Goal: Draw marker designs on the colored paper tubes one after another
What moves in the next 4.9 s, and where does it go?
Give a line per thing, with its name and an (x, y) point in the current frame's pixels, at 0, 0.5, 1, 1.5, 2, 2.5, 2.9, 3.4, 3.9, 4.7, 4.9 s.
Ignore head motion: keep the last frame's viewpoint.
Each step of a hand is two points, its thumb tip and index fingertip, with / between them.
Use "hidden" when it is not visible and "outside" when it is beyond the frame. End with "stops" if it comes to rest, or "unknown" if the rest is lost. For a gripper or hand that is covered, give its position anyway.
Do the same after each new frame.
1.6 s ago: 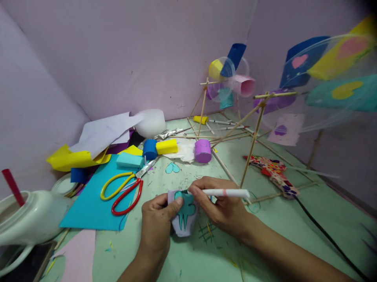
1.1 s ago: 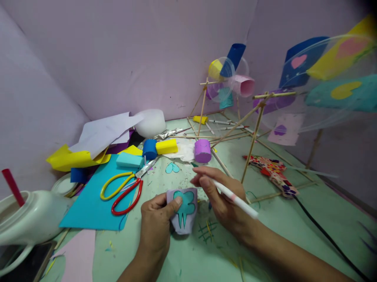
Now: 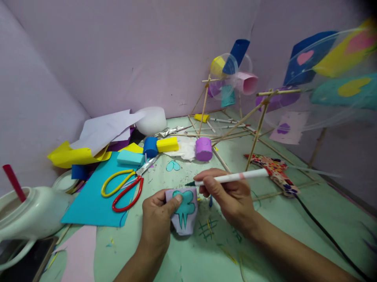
lavender paper tube: (182, 211) (182, 212) (183, 213) (184, 214) (180, 208) (182, 209) (183, 204) (189, 185) (192, 184) (189, 189) (187, 190)
teal flower-shaped paper cutout: (184, 205) (185, 207) (185, 208) (186, 209) (181, 201) (183, 205) (184, 197) (188, 183) (184, 185) (187, 203) (187, 207)
white marker with green tip: (227, 178) (218, 188) (217, 188) (216, 188) (211, 180) (207, 184) (208, 182) (219, 175) (218, 173) (217, 175) (216, 176)
left hand: (185, 193)/(183, 196) (186, 195)/(184, 196) (187, 195)/(185, 197) (187, 197)/(186, 200) (183, 191)/(180, 193) (185, 193)/(181, 193) (184, 189)/(180, 188) (187, 193)/(177, 186) (182, 191)/(175, 192) (191, 195)/(185, 186) (191, 194)/(187, 193)
right hand: (204, 179)/(197, 180) (196, 189)/(192, 196) (194, 189)/(191, 196) (192, 190)/(189, 197) (191, 182)/(191, 171) (186, 193)/(186, 177) (189, 183)/(189, 176) (196, 178)/(199, 163) (196, 174)/(201, 162) (196, 173)/(201, 163) (194, 176)/(198, 167)

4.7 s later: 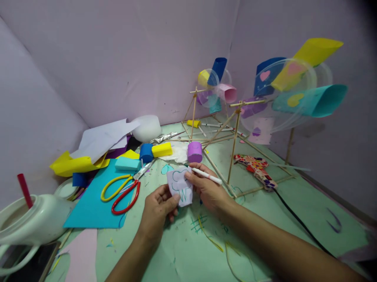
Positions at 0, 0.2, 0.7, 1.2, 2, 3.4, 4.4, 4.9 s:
teal flower-shaped paper cutout: (178, 200) (179, 204) (181, 214) (181, 214) (181, 214) (181, 214) (181, 214) hidden
white marker with green tip: (204, 175) (203, 176) (208, 171) (208, 170) (206, 171) (206, 170) (209, 168) (199, 182)
right hand: (185, 174)/(190, 165) (184, 176)/(188, 168) (194, 166)/(189, 174) (193, 168)/(191, 177) (191, 170)/(190, 179) (191, 169)/(191, 178) (195, 166)/(193, 177) (182, 184)/(180, 188)

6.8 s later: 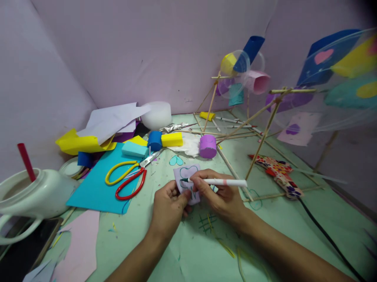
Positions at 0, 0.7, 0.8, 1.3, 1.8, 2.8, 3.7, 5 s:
lavender paper tube: (187, 185) (187, 184) (188, 184) (189, 182) (196, 175) (163, 163) (183, 178) (184, 184)
white marker with green tip: (214, 182) (218, 177) (221, 175) (221, 167) (235, 170) (203, 177) hidden hidden
left hand: (196, 187)/(192, 187) (194, 189)/(191, 185) (194, 189)/(191, 186) (196, 189)/(191, 184) (183, 180)/(190, 183) (151, 168)/(165, 166) (176, 179)/(176, 175) (170, 177)/(172, 170)
right hand: (195, 180)/(191, 185) (198, 175)/(195, 180) (201, 172)/(198, 177) (202, 166)/(201, 158) (210, 163)/(210, 155) (207, 176)/(192, 161) (197, 181)/(195, 176) (204, 196)/(204, 194)

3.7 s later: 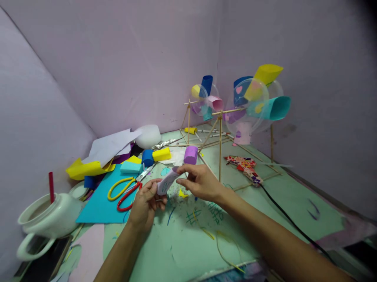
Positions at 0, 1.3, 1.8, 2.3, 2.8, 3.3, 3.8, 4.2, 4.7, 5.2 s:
lavender paper tube: (167, 182) (165, 184) (168, 184) (170, 185) (172, 184) (171, 184) (175, 186) (144, 171) (153, 178) (159, 178)
left hand: (161, 182)/(163, 181) (156, 181)/(159, 177) (158, 181)/(160, 177) (159, 182)/(161, 177) (164, 191)/(166, 179) (171, 195)/(168, 185) (173, 196)/(175, 185) (145, 179)/(143, 171) (153, 182)/(156, 179) (160, 181)/(161, 179)
right hand: (177, 182)/(175, 178) (177, 188)/(176, 186) (172, 193)/(170, 195) (176, 199)/(173, 196) (173, 199)/(172, 196) (174, 192)/(177, 194) (179, 189)/(178, 190) (198, 153)/(196, 146) (183, 168)/(189, 167) (185, 166)/(196, 169)

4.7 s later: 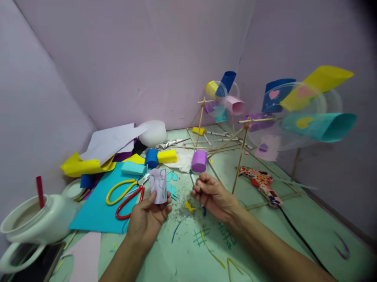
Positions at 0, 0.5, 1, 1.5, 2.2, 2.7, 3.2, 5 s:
lavender paper tube: (158, 186) (166, 187) (164, 186) (165, 187) (185, 205) (185, 200) (182, 201) hidden
left hand: (159, 191)/(162, 187) (167, 191)/(167, 187) (166, 189)/(167, 186) (167, 191)/(168, 187) (171, 197)/(179, 196) (178, 197)/(179, 195) (181, 210)/(178, 198) unknown
right hand: (197, 183)/(202, 180) (199, 180)/(209, 182) (200, 175)/(202, 173) (193, 181)/(192, 176) (188, 204)/(187, 212) (188, 196)/(188, 201) (208, 206)/(202, 190) unknown

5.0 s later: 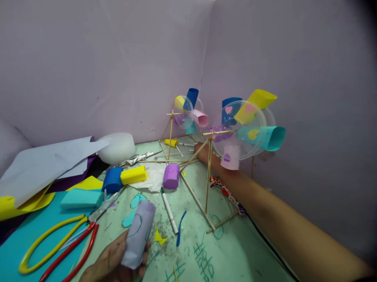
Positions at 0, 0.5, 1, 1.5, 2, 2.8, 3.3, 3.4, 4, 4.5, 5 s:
lavender paper tube: hidden (139, 234) (136, 224) (143, 237) (139, 241) (133, 236) (136, 236) (133, 236) (134, 234) (136, 229) (132, 229)
white marker with orange tip: hidden (195, 162) outside (160, 200) (159, 211) (164, 234) (165, 237) (170, 241) (159, 244) (157, 249) (169, 240)

